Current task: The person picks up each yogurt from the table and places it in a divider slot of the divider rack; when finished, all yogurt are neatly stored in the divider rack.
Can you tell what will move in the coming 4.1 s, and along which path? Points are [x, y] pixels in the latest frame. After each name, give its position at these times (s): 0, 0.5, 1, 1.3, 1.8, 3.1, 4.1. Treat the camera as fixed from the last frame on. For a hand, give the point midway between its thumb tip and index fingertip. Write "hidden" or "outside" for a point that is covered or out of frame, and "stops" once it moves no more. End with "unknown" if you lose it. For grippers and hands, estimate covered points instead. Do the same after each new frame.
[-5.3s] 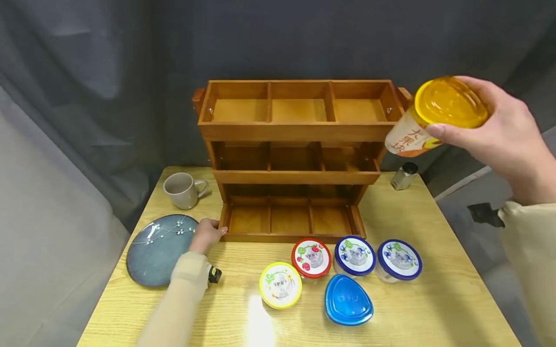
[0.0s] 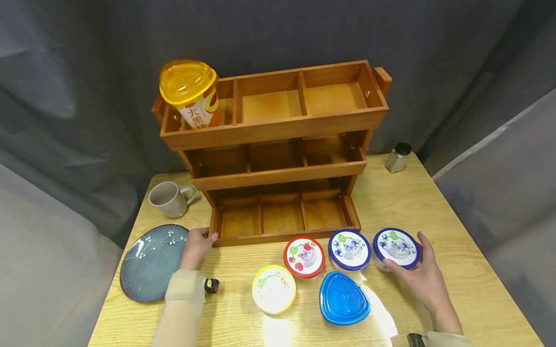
blueberry yogurt cup with round blue-rimmed lid: [396, 250] [395, 251] [395, 251] [395, 251] [395, 251] [461, 206] [301, 56]
right hand: [408, 244] [403, 245] [404, 247] [404, 247] [404, 247] [479, 203] [318, 48]

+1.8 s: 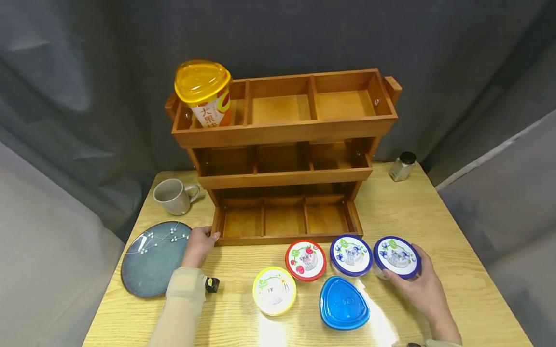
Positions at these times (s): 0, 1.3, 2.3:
blueberry yogurt cup with round blue-rimmed lid: [396, 258] [466, 216] [316, 62]
right hand: [405, 255] [483, 213] [333, 55]

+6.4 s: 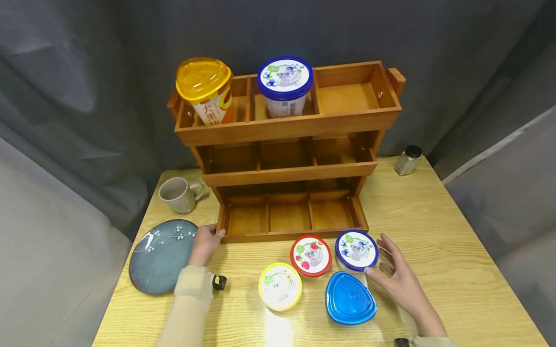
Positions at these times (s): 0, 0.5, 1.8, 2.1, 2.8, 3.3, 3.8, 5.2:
blueberry yogurt cup with round blue-rimmed lid: [356, 252] [356, 251] [359, 254] [364, 254] [394, 252] [416, 243] [441, 194] [365, 63]
right hand: [379, 248] [368, 243] [368, 247] [375, 248] [408, 248] [430, 240] [459, 196] [385, 58]

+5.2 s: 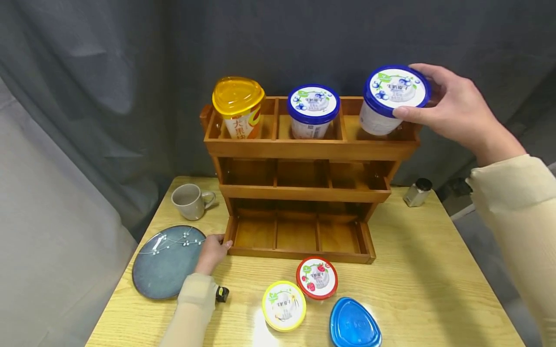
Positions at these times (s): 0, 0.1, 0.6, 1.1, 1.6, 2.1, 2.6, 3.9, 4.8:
blueberry yogurt cup with round blue-rimmed lid: [394, 97] [390, 99] [377, 109] stops
right hand: [409, 94] [405, 95] [392, 103] [393, 101] [406, 93] [451, 109] [433, 220] [364, 318] [354, 316]

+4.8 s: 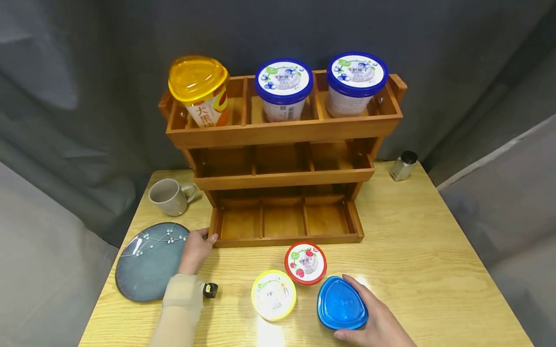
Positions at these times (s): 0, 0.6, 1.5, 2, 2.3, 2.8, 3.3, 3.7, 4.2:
yogurt cup with blue triangular lid: [341, 305] [365, 300] [275, 229] [244, 223] [239, 215] [236, 208] [232, 208] [231, 209] [231, 213]
right hand: [343, 297] [368, 290] [286, 223] [257, 213] [252, 206] [247, 199] [242, 203] [242, 203] [244, 207]

